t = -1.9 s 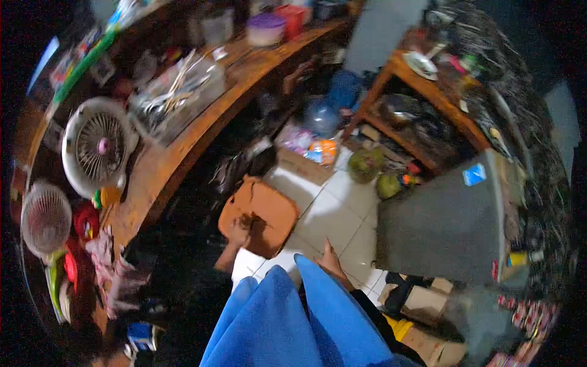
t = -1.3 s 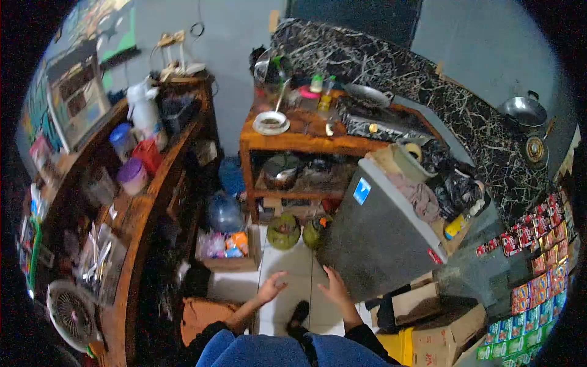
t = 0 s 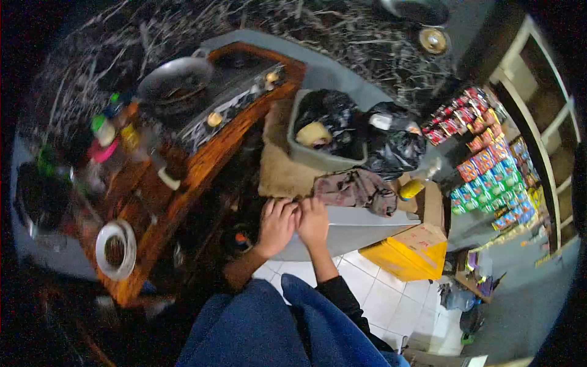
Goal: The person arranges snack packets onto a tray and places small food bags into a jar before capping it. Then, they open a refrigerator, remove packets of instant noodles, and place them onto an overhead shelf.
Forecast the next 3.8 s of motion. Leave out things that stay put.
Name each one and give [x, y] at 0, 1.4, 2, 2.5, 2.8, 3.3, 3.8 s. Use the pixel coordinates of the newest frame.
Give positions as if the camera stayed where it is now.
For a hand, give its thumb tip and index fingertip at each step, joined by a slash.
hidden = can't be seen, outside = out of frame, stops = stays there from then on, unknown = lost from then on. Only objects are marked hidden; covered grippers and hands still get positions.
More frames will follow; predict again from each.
gray refrigerator door: [347, 231] [394, 277] [389, 289] stops
small clear plastic food bag: hidden [178, 190] [168, 168] [242, 231] [331, 266] [341, 280] [350, 296]
left hand: [293, 216]/[294, 205] [167, 224]/[171, 218] [158, 205]/[160, 200] [200, 221]/[197, 216] [279, 248]/[281, 244] [323, 263]/[325, 259] [330, 283]/[332, 280]
right hand: [299, 210]/[304, 204] [323, 273]/[329, 259] [177, 166]/[179, 175] [246, 232]/[244, 227] [328, 256]/[328, 256] [342, 273]/[344, 267] [347, 308]/[348, 303]

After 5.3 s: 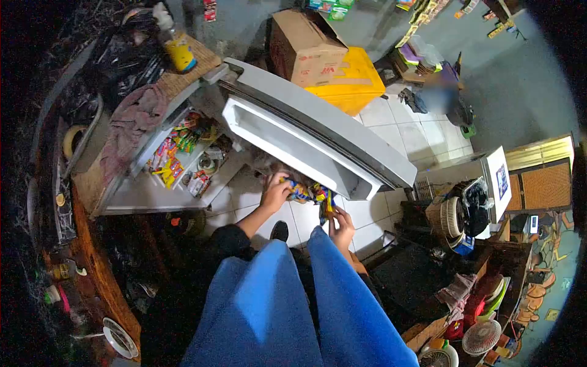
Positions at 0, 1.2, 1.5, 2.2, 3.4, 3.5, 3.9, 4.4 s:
gray refrigerator door: [312, 139] [253, 169] [217, 164] [150, 194] stops
blue and yellow noodle packet: [297, 190] [186, 200] [157, 208] [214, 208] hidden hidden hidden hidden
blue and yellow noodle packet: [326, 206] [264, 266] [203, 256] [292, 235] hidden hidden hidden hidden
left hand: [288, 190]/[289, 185] [170, 176]/[185, 184] [140, 186]/[155, 189] [196, 189]/[212, 172] unknown
right hand: [334, 215]/[334, 213] [286, 244]/[283, 244] [228, 238]/[225, 240] [298, 223]/[299, 206] unknown

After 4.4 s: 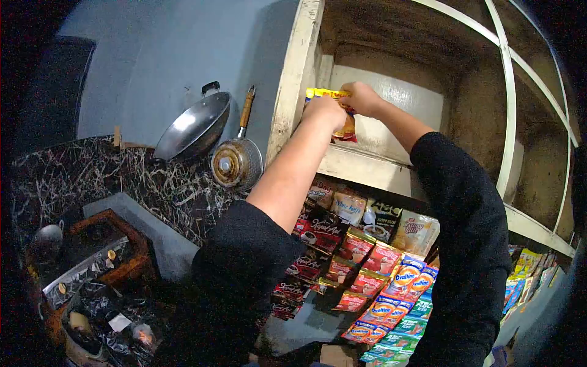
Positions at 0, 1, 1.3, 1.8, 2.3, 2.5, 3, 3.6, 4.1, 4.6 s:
blue and yellow noodle packet: [334, 112] [333, 113] [335, 117] [342, 125] hidden hidden hidden hidden hidden hidden
left hand: [336, 110]/[331, 112] [334, 124]/[328, 118] [338, 139]/[334, 131] [341, 94]/[337, 89] [326, 363]/[315, 353] [309, 366]/[304, 357] outside unknown
right hand: [337, 104]/[341, 99] [341, 110]/[349, 108] [349, 129]/[355, 128] [369, 96]/[378, 100] outside outside outside unknown

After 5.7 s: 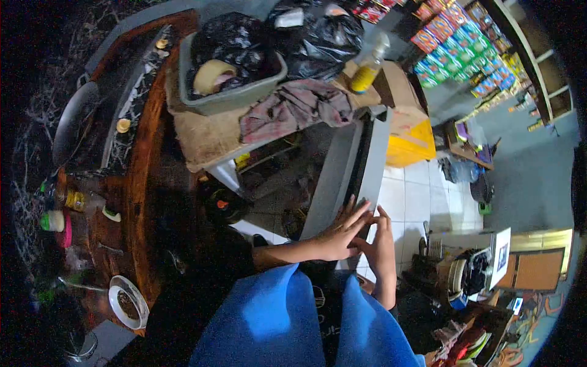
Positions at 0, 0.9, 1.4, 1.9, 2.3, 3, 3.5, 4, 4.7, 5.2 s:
gray refrigerator door: [353, 188] [395, 178] [395, 178] [395, 178] [395, 178] [376, 178] [358, 167] [306, 155] stops
green and yellow noodle packet: hidden [372, 223] [375, 212] [383, 209] [382, 196] [349, 190] [301, 197] [231, 218] [352, 196] [455, 204]
blue and yellow noodle packet: hidden [390, 225] [388, 218] [402, 227] [459, 216] [415, 229] [324, 239] [237, 260] [338, 230] [442, 229]
left hand: [358, 248]/[371, 213] [364, 230]/[365, 223] [374, 223]/[375, 213] [377, 220]/[378, 213] [368, 195]/[371, 192] [352, 160]/[365, 162] [295, 149]/[327, 153] [204, 181]/[235, 165] [344, 175]/[347, 168] [463, 185]/[460, 180]
right hand: [358, 237]/[372, 218] [390, 234]/[398, 228] [378, 220]/[381, 213] [401, 235]/[404, 233] [468, 215]/[478, 211] [427, 222]/[430, 215] [341, 231]/[338, 229] [249, 237]/[243, 230] [350, 219]/[353, 214] [447, 221]/[449, 216]

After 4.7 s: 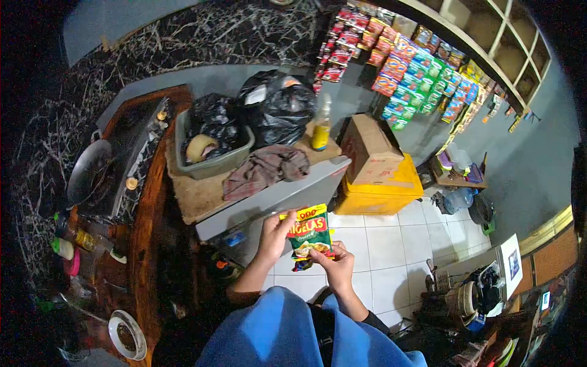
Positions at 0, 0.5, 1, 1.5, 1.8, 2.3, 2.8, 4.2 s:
green and yellow noodle packet: [309, 233] [422, 225] [412, 171] [403, 95] [387, 59] outside outside hidden
blue and yellow noodle packet: [303, 263] [416, 252] [444, 201] [409, 111] [395, 75] outside outside hidden
left hand: [296, 215]/[302, 210] [421, 203]/[420, 201] [408, 161]/[408, 160] [394, 95]/[398, 97] [384, 62]/[386, 61] outside outside [362, 111]/[357, 106]
right hand: [312, 253]/[315, 249] [420, 243]/[421, 238] [442, 204]/[443, 204] [411, 100]/[415, 91] [396, 64]/[399, 57] outside outside [383, 118]/[378, 107]

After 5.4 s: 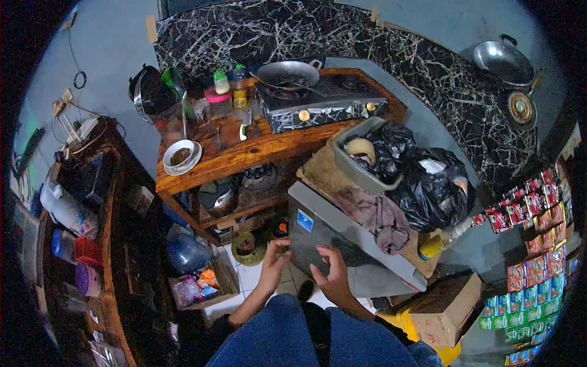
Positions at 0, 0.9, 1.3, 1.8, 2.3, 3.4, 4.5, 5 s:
gray refrigerator door: [349, 248] [349, 252] [352, 255] [353, 293] [363, 336] [387, 342] stops
left hand: [289, 253]/[289, 244] [308, 202]/[312, 190] [301, 204]/[311, 191] [273, 301]/[293, 289] outside [340, 243]/[343, 240] [380, 227]/[385, 224] [349, 237]/[358, 232]
right hand: [314, 265]/[320, 248] [314, 198]/[317, 190] [314, 200]/[322, 196] [295, 291]/[308, 283] outside [343, 274]/[347, 272] [385, 238]/[386, 237] [366, 256]/[363, 260]

